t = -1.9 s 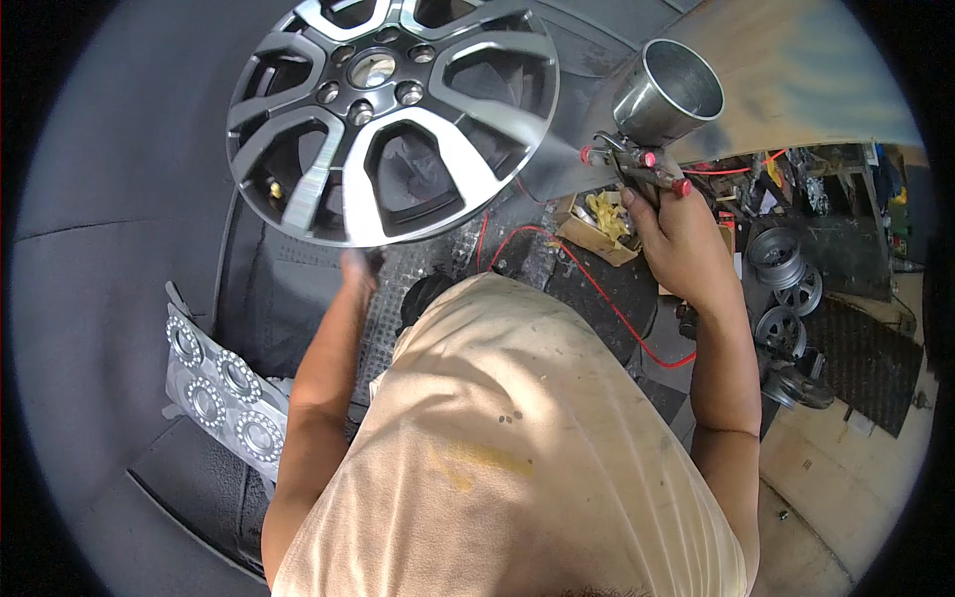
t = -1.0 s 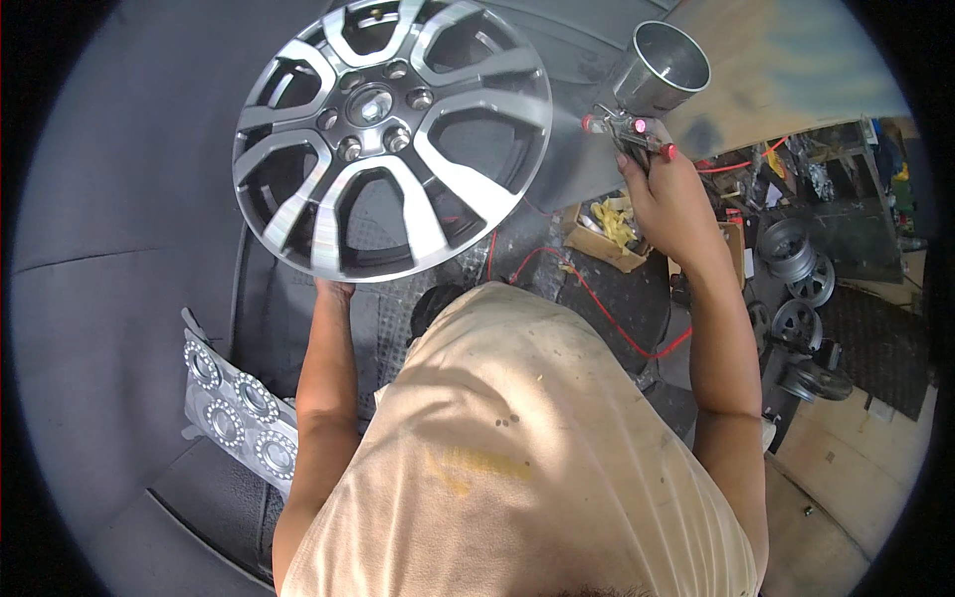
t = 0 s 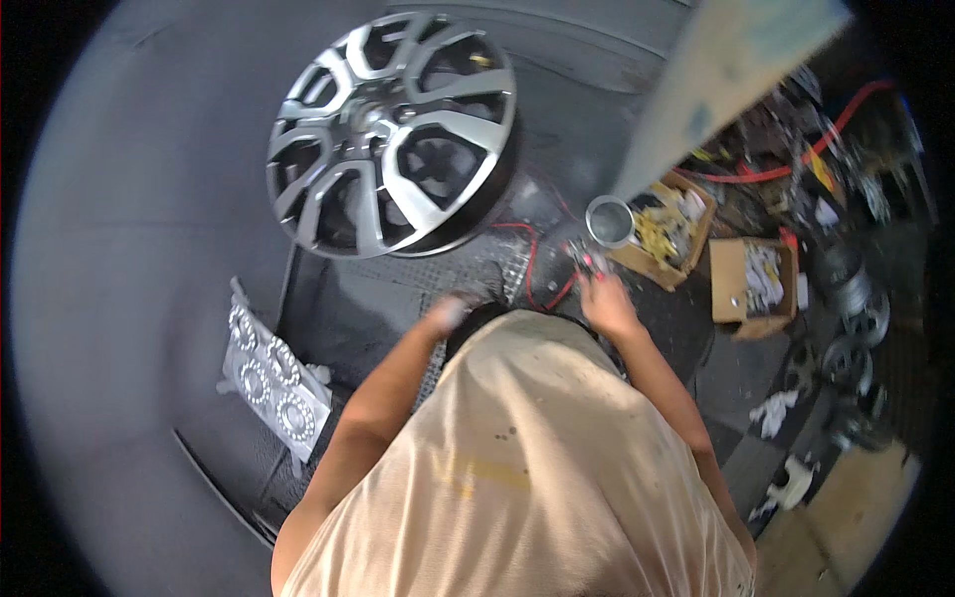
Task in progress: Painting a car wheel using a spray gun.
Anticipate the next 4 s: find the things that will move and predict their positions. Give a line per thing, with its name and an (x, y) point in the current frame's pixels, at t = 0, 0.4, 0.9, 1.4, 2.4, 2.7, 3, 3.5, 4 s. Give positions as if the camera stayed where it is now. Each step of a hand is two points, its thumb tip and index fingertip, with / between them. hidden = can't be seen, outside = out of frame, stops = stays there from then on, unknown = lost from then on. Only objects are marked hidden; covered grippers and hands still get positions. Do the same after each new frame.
silver and black alloy wheel: (376, 119) (376, 119) (376, 119) (406, 123) (409, 123) (409, 123) (402, 121) stops
metal spray gun with cup: (597, 245) (594, 240) (582, 203) (257, 24) (240, 54) (244, 35) (263, 21) (282, 3) (239, 43)
red air hose: (534, 284) (516, 295) (488, 289) (303, 255) (316, 166) (335, 143) (361, 134) (385, 140) (317, 131)
left hand: (475, 298)/(482, 297) (472, 358)/(485, 341) (425, 332)/(428, 333) (334, 222)/(341, 216) (349, 225)/(355, 220) (352, 231)/(359, 226) (357, 238)/(364, 233) (377, 258)/(388, 254) (401, 267)/(411, 265)
right hand: (585, 279)/(590, 281) (585, 278)/(592, 283) (568, 243)/(566, 233) (263, 67)/(284, 62) (250, 73)/(272, 64) (252, 53)/(276, 39) (272, 42)/(294, 29) (290, 24)/(309, 15) (249, 58)/(271, 48)

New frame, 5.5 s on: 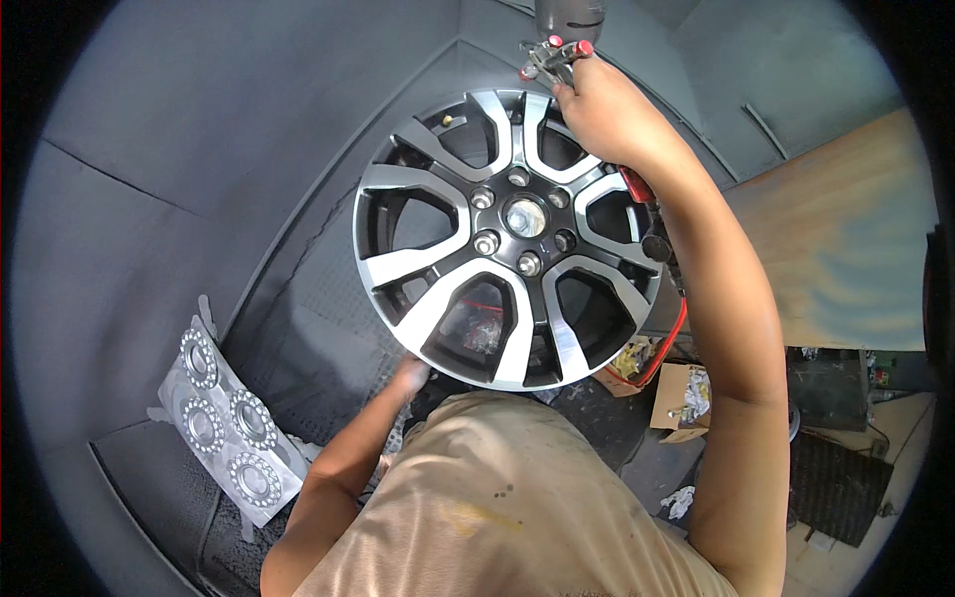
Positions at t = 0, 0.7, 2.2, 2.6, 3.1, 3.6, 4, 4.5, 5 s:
silver and black alloy wheel: (524, 221) (515, 218) (486, 207) (475, 201) (468, 194) (460, 185) (457, 186) (452, 185) (446, 178)
metal spray gun with cup: (563, 48) (575, 56) (494, 46) (482, 56) (459, 41) (454, 37) (457, 49) (415, 41) (424, 42)
red air hose: (662, 358) (650, 357) (612, 318) (604, 320) (589, 293) (584, 267) (586, 265) (558, 252) (565, 250)
left hand: (435, 352)/(440, 348) (447, 360)/(446, 354) (443, 354)/(448, 354) (397, 328)/(403, 327) (399, 321)/(407, 320) (422, 328)/(430, 332) (420, 335)/(422, 338) (383, 306)/(387, 306) (406, 316)/(413, 315)
right hand: (554, 88)/(577, 98) (580, 98)/(585, 103) (493, 82)/(513, 87) (484, 91)/(499, 96) (459, 75)/(482, 80) (455, 69)/(475, 75) (461, 80)/(472, 84) (428, 70)/(437, 75) (428, 71)/(447, 74)

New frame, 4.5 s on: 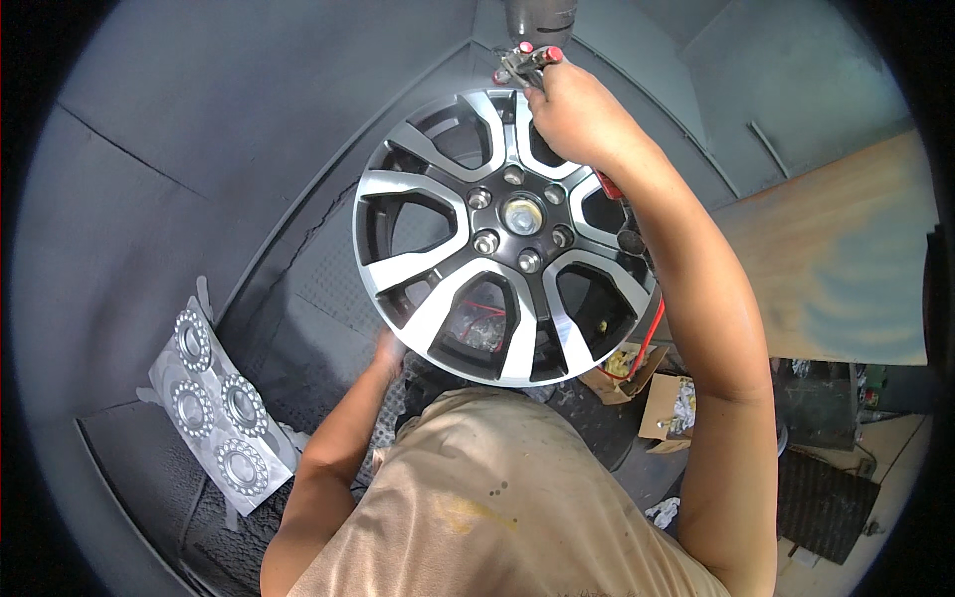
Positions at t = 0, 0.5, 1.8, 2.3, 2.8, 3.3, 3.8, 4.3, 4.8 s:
silver and black alloy wheel: (521, 219) (518, 213) (507, 198) (518, 202) (518, 202) (518, 202) (518, 202) (526, 213) (532, 220)
metal spray gun with cup: (533, 49) (541, 53) (579, 42) (727, 226) (641, 381) (635, 366) (667, 364) (764, 274) (733, 187)
red air hose: (639, 361) (644, 358) (644, 331) (635, 436) (561, 377) (603, 395) (579, 377) (698, 466) (707, 418)
left hand: (410, 318)/(413, 316) (434, 336)/(440, 333) (422, 332)/(421, 328) (392, 359)/(397, 357) (483, 413)/(490, 417) (579, 441)/(570, 423) (522, 392)/(518, 387) (475, 353)/(482, 354) (476, 354)/(482, 354)
right hand: (543, 95)/(548, 101) (540, 93)/(558, 101) (568, 75)/(588, 87) (703, 253)/(698, 251) (625, 405)/(625, 403) (632, 393)/(631, 386) (652, 392)/(649, 393) (746, 326)/(741, 322) (722, 230)/(725, 231)

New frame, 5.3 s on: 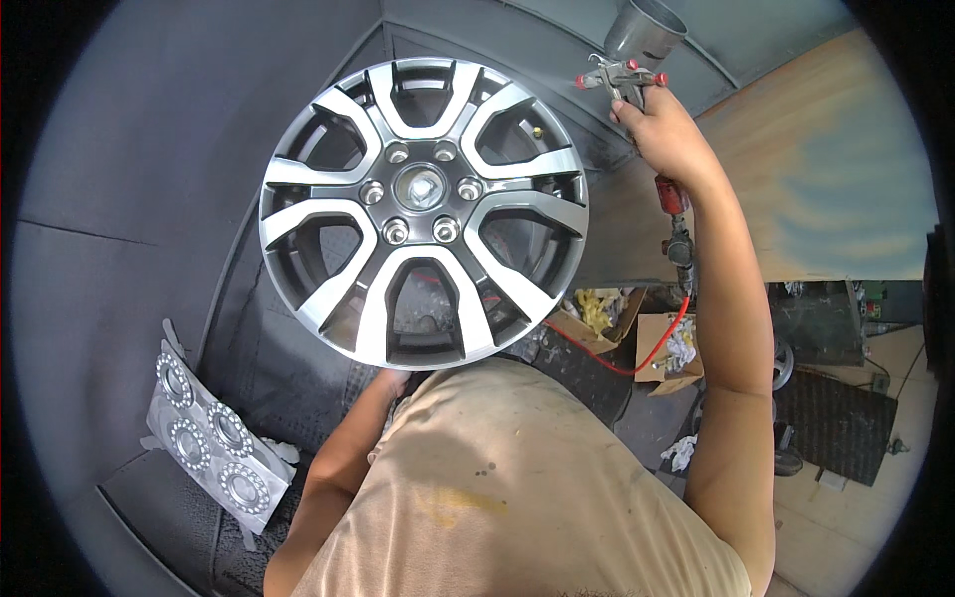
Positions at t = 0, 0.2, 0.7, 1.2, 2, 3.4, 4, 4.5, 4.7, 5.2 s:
silver and black alloy wheel: (421, 193) (420, 192) (423, 193) (428, 195) (423, 201) (412, 207) (405, 209) stops
metal spray gun with cup: (630, 64) (643, 67) (617, 65) (562, 84) (639, 82) (641, 142) (610, 138) (535, 167) (522, 144) (585, 120)
red air hose: (634, 370) (634, 376) (639, 377) (638, 371) (633, 383) (615, 413) (600, 418) (595, 406) (589, 397) (594, 397)
left hand: (416, 337)/(424, 335) (415, 338)/(422, 335) (413, 340)/(419, 336) (407, 341)/(412, 336) (367, 341)/(373, 335) (365, 344)/(375, 340) (355, 335)/(363, 328) (380, 347)/(390, 344) (381, 347)/(389, 344) (372, 347)/(372, 339)
right hand: (617, 104)/(630, 113) (627, 107)/(639, 113) (607, 108)/(617, 109) (563, 137)/(583, 145) (623, 124)/(635, 127) (624, 181)/(635, 184) (599, 183)/(613, 190) (532, 213)/(551, 220) (521, 193)/(539, 200) (575, 161)/(587, 162)

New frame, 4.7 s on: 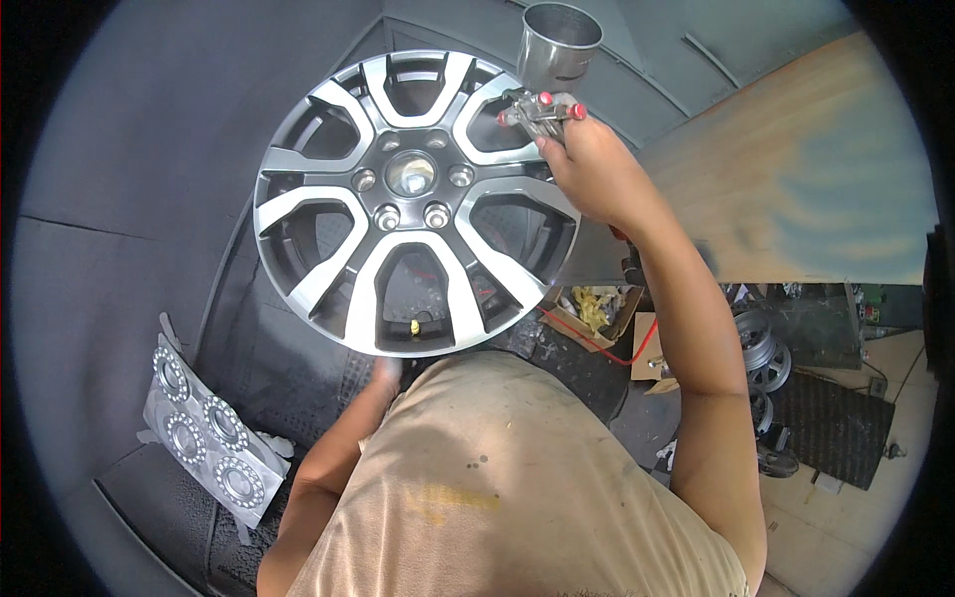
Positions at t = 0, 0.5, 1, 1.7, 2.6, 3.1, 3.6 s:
metal spray gun with cup: (546, 93) (606, 76) (618, 81) (538, 124) (619, 95) (585, 130) (556, 113)
red air hose: (627, 363) (627, 368) (619, 377) (607, 375) (611, 382) (606, 385) (601, 363)
left hand: (386, 331)/(394, 328) (377, 331)/(377, 324) (335, 308)/(346, 302) (379, 325)/(389, 323) (341, 312)/(343, 304) (369, 324)/(377, 322) (373, 325)/(380, 322)
right hand: (547, 142)/(565, 151) (599, 115)/(610, 119) (606, 116)/(618, 122) (533, 170)/(550, 180) (607, 132)/(616, 137) (573, 172)/(587, 182) (545, 153)/(560, 164)

